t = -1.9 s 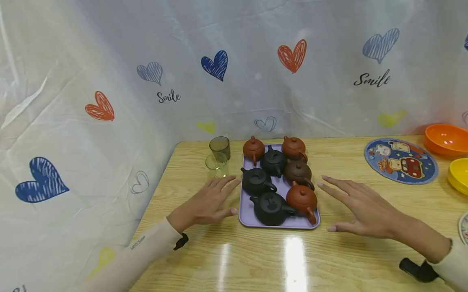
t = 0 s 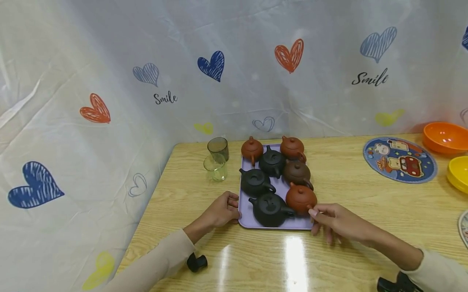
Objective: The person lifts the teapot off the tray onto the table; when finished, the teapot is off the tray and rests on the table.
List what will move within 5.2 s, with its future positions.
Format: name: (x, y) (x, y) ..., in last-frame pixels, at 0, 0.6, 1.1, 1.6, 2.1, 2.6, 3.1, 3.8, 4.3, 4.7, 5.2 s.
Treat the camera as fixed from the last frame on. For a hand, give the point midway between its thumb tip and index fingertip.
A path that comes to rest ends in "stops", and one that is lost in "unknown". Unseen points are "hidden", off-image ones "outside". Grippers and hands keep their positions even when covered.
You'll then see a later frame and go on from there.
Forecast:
large red clay teapot: (301, 200) (304, 201) (307, 204) (318, 200) (330, 183) (330, 168) (332, 153) (325, 146) (324, 145) (321, 144) (319, 144)
right hand: (310, 220) (314, 214) (322, 213) (338, 209) (352, 193) (349, 172) (348, 155) (338, 146) (339, 144) (334, 142) (332, 142)

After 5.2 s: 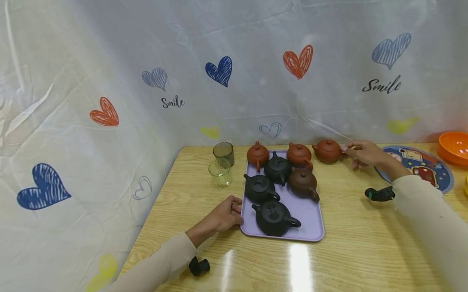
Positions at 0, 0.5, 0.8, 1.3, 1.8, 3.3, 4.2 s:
right hand: (341, 149) (344, 148) (352, 144) (349, 161) (320, 201) (290, 225) (292, 224)

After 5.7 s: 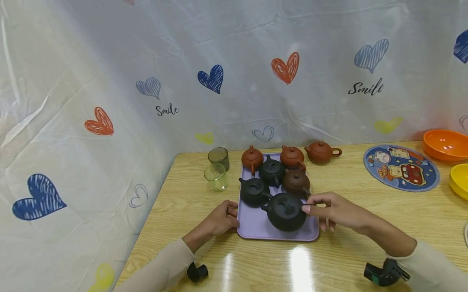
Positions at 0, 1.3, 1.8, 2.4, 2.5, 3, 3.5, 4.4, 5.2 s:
large black teapot: (286, 212) (329, 185) (337, 175) (332, 174) (331, 174) (328, 174) stops
right hand: (306, 213) (353, 186) (358, 176) (349, 173) (348, 173) (343, 172) (342, 174) (353, 177) (356, 179)

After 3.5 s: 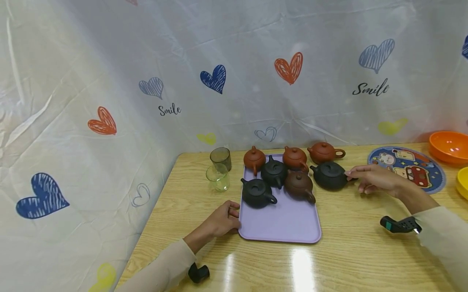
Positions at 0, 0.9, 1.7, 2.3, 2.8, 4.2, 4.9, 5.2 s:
right hand: (345, 175) (357, 179) (360, 181) (329, 192) (316, 196) (307, 201) (310, 198) (312, 198)

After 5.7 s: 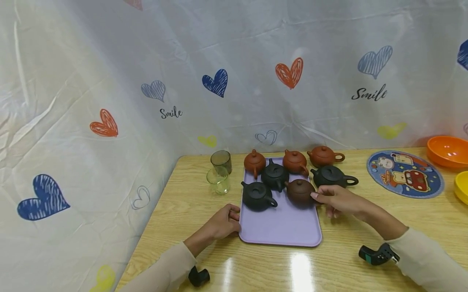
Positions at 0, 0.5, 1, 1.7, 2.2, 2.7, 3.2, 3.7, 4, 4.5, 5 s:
dark brown clay teapot: (301, 192) (301, 194) (302, 197) (304, 194) (311, 193) (321, 194) (328, 197) (333, 201) stops
right hand: (316, 199) (314, 200) (315, 201) (319, 199) (329, 198) (340, 199) (349, 202) (354, 206) stops

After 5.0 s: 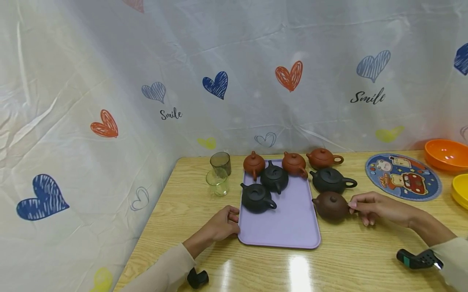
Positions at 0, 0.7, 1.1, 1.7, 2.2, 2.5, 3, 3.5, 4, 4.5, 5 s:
right hand: (352, 210) (352, 208) (353, 207) (358, 198) (310, 213) (290, 211) (275, 207) (268, 205) (268, 207) (270, 209) (273, 210)

